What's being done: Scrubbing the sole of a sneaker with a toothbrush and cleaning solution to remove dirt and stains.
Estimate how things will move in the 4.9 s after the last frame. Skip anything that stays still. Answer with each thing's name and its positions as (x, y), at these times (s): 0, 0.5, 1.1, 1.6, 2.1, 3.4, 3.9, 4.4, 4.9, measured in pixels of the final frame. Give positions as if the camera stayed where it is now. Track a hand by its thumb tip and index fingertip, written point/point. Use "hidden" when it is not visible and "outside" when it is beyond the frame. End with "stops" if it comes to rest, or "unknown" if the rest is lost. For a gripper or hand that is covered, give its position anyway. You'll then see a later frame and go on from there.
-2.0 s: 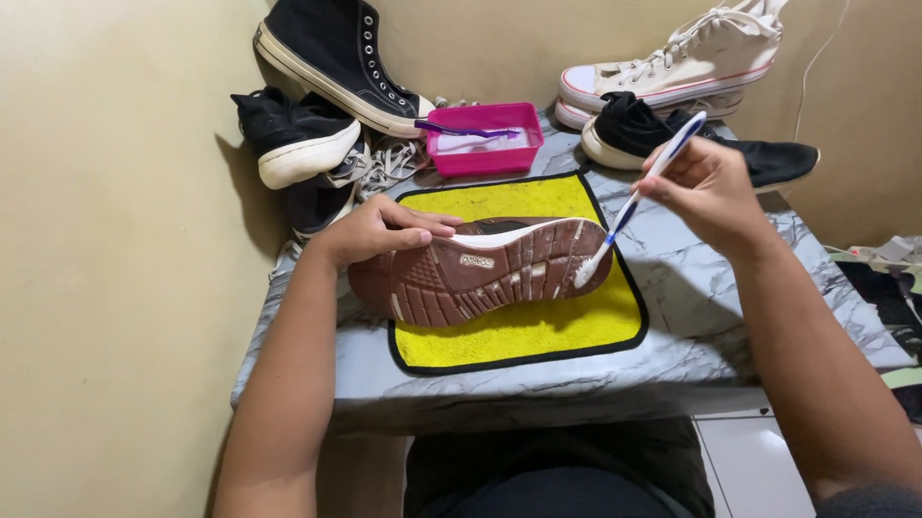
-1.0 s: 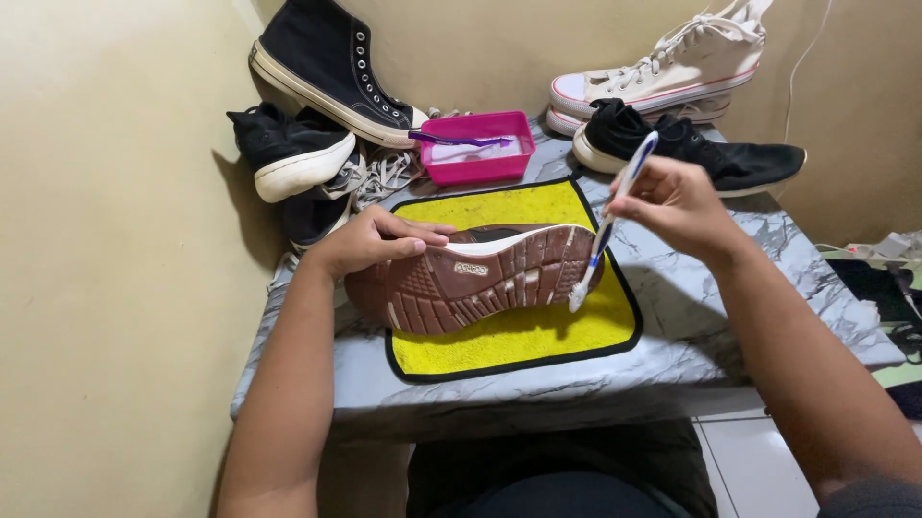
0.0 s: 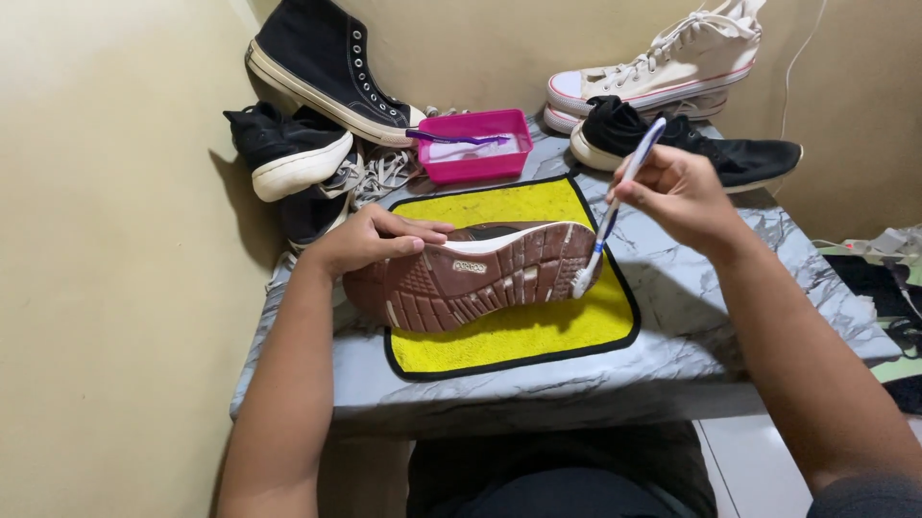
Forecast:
white and blue toothbrush: (617, 206) (628, 201) (588, 213) (602, 210) (618, 207) (612, 198) (601, 201) (606, 191) (619, 183)
right hand: (612, 191)/(611, 176) (625, 179)/(623, 172) (586, 191)/(581, 183) (601, 190)/(596, 185) (613, 184)/(610, 181) (615, 168)/(611, 167) (602, 172)/(597, 171) (610, 157)/(606, 159) (627, 147)/(624, 146)

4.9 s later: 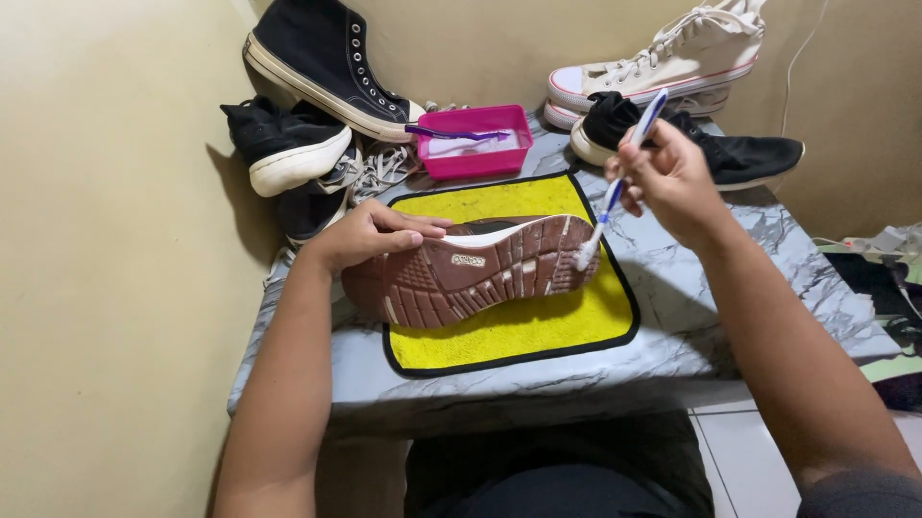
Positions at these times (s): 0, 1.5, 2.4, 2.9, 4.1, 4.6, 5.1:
white and blue toothbrush: (619, 180) (641, 153) (631, 167) (651, 149) (642, 155) (636, 165) (630, 184)
right hand: (627, 144)/(625, 143) (657, 115)/(653, 120) (644, 130)/(640, 131) (668, 114)/(664, 117) (658, 118)/(650, 123) (644, 127)/(636, 127) (631, 145)/(625, 146)

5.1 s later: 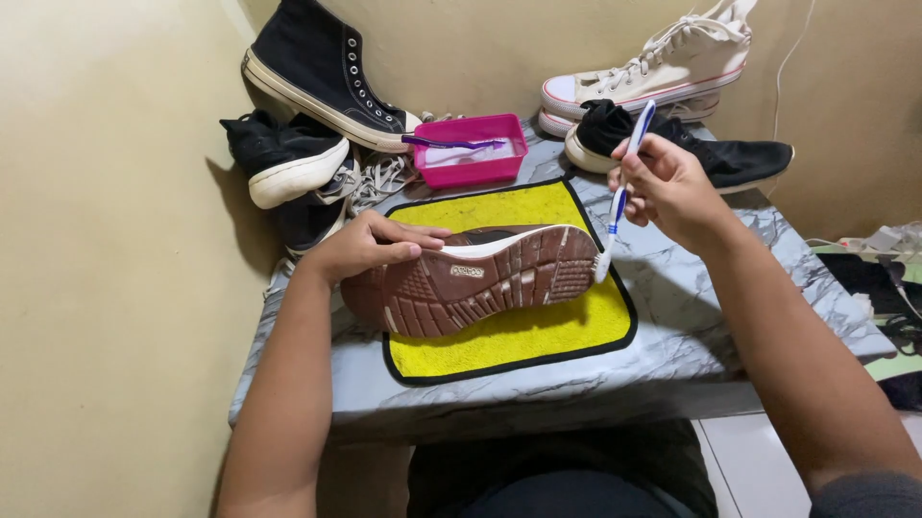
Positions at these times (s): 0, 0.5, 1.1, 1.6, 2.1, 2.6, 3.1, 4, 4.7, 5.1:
white and blue toothbrush: (624, 190) (636, 171) (659, 162) (604, 195) (639, 140) (609, 138) (598, 166) (620, 166) (608, 187) (610, 178)
left hand: (420, 254)/(441, 243) (419, 253)/(439, 241) (420, 251)/(442, 242) (420, 257)/(440, 245) (416, 259)/(435, 244) (419, 256)/(441, 244) (421, 258)/(443, 245) (406, 257)/(426, 226) (413, 253)/(434, 236) (411, 248)/(432, 235)
right hand: (624, 151)/(619, 152) (645, 131)/(636, 133) (670, 124)/(663, 105) (604, 161)/(600, 135) (655, 103)/(650, 80) (615, 102)/(605, 85) (592, 136)/(579, 115) (623, 126)/(609, 112) (610, 160)/(606, 128) (614, 145)/(615, 124)

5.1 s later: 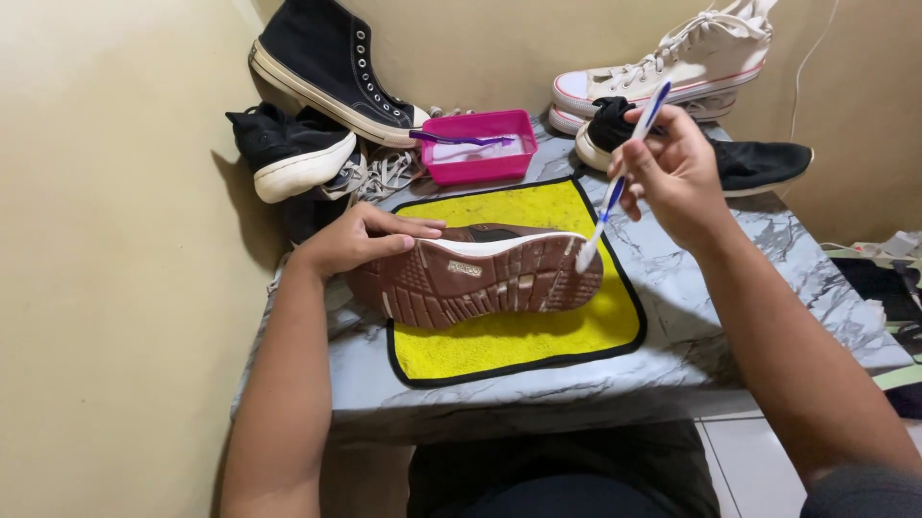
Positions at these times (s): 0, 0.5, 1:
right hand: (628, 143)/(629, 121) (630, 145)/(630, 122) (621, 160)/(618, 139)

